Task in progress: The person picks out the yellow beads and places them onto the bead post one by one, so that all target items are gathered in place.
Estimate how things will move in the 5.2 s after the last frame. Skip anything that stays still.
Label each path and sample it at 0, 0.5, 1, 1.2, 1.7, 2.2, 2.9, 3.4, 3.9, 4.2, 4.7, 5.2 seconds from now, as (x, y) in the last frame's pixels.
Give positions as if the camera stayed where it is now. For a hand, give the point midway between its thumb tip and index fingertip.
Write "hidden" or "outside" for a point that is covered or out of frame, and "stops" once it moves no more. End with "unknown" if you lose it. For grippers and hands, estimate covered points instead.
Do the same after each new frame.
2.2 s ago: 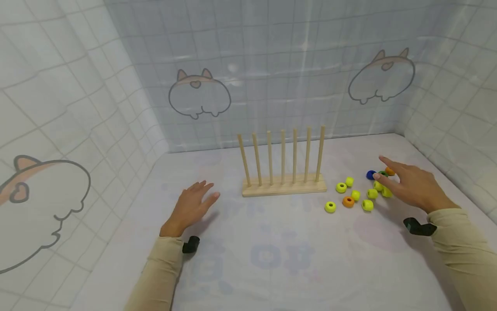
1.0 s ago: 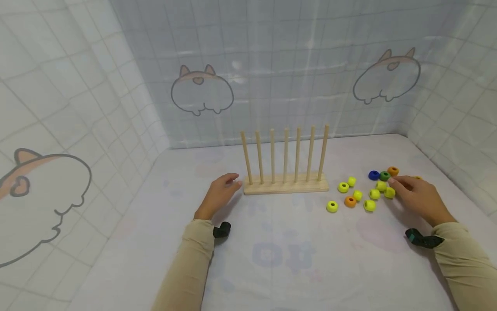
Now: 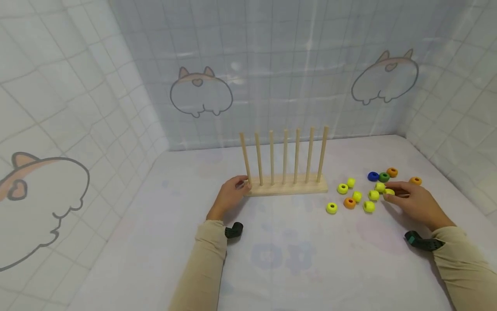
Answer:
yellow bead: (389, 194) (389, 194) (389, 194) (390, 193) (394, 190) (396, 187) (393, 183) (388, 182) (384, 177) (377, 174) (371, 168) (364, 165)
right hand: (380, 192) (381, 193) (383, 194) (384, 192) (388, 187) (389, 184) (389, 182) (383, 182) (378, 176) (373, 173) (364, 166) (357, 163)

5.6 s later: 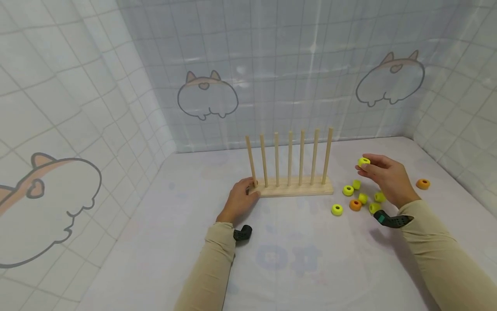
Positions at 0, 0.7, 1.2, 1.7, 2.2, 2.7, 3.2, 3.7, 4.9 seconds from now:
yellow bead: (364, 162) (361, 157) (358, 153) (354, 147) (348, 140) (345, 133) (340, 126) (338, 123) (332, 125)
right hand: (357, 160) (355, 155) (351, 149) (346, 145) (341, 137) (338, 131) (334, 124) (331, 120) (326, 123)

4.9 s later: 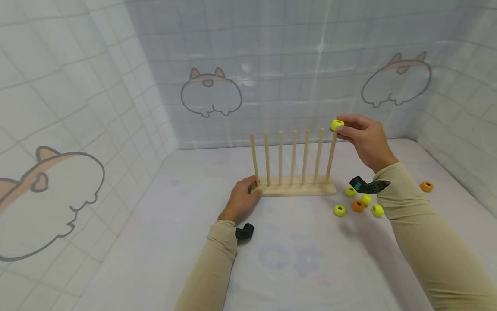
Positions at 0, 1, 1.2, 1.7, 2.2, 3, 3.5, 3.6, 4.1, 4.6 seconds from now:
yellow bead: (337, 125) (336, 127) (337, 127) (337, 128) (336, 130) (326, 181) stops
right hand: (331, 123) (330, 124) (330, 125) (330, 126) (330, 127) (335, 130) (348, 146) (350, 149) (352, 163) (349, 184)

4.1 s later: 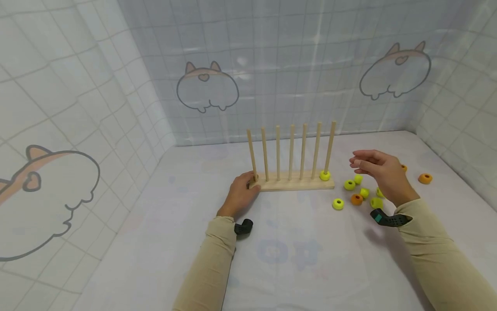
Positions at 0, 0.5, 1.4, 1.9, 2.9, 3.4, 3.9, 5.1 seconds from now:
yellow bead: (338, 204) (338, 204) (338, 204) (338, 204) (338, 203) (338, 200) (342, 192) (346, 187)
right hand: (350, 157) (348, 178) (339, 192) (336, 198) (332, 206) (332, 202) (337, 193) (340, 187)

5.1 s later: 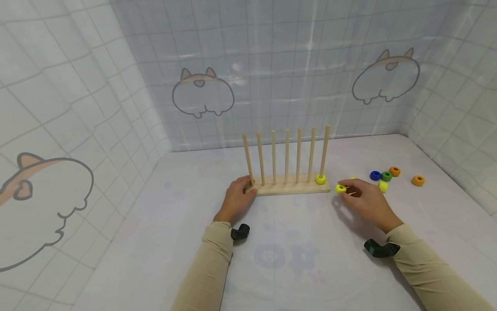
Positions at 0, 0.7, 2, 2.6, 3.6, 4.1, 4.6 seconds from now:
yellow bead: (341, 189) (346, 170) (341, 151) (341, 148) (341, 138) (341, 133) (341, 127)
right hand: (335, 190) (339, 169) (334, 149) (334, 145) (335, 136) (333, 130) (334, 124)

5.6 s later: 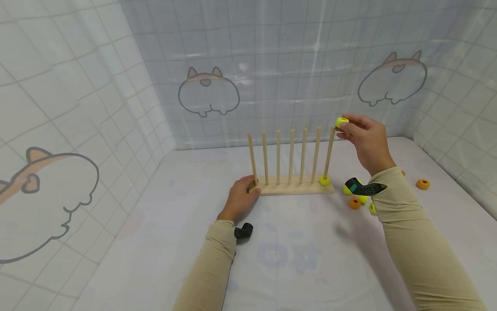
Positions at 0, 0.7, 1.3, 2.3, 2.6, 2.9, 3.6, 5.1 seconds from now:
yellow bead: (342, 123) (339, 121) (335, 121) (335, 123) (334, 125) (334, 125) (334, 125) (333, 129)
right hand: (336, 119) (332, 119) (328, 119) (327, 121) stops

